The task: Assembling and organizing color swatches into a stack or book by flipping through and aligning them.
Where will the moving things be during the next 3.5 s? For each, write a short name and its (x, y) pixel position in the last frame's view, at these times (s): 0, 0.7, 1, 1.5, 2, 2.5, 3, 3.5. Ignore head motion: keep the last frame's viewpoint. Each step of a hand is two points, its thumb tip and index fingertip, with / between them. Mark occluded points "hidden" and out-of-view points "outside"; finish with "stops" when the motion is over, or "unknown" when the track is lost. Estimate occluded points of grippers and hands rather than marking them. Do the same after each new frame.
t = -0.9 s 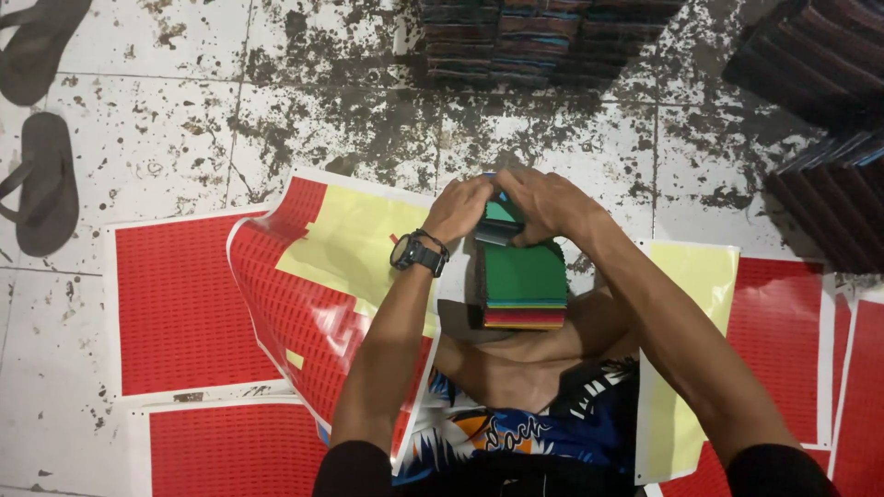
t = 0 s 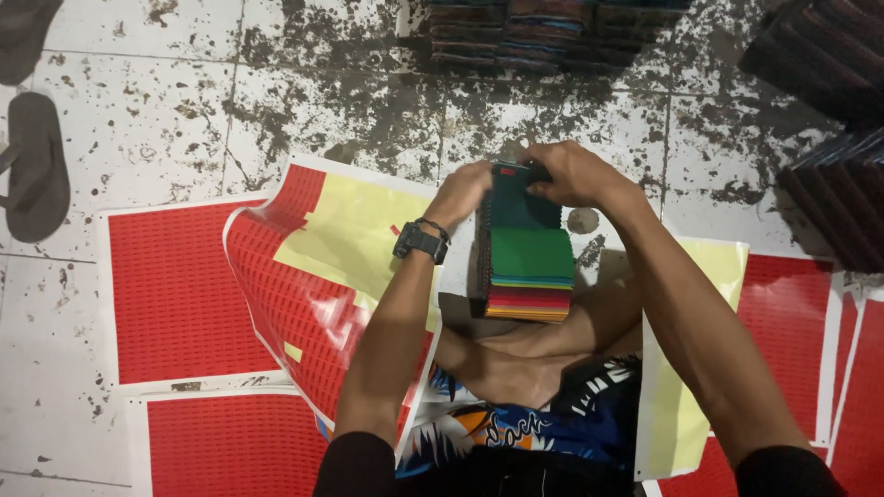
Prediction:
multicolored fabric swatch book: (526, 246) (529, 237) (538, 237) (533, 240) (536, 239) (533, 231) (520, 207) (525, 212)
left hand: (501, 176)/(501, 170) (523, 216)/(533, 216) (525, 216)/(535, 218) (519, 216)/(542, 218) (525, 219)/(548, 215) (521, 203)/(549, 203) (505, 163)/(509, 139) (521, 183)/(519, 135)
right hand: (532, 191)/(528, 168) (533, 297)/(548, 270) (549, 292)/(568, 277) (560, 280)/(551, 280) (556, 288)/(556, 295) (576, 257)/(552, 252) (550, 187)/(545, 169) (541, 177)/(549, 161)

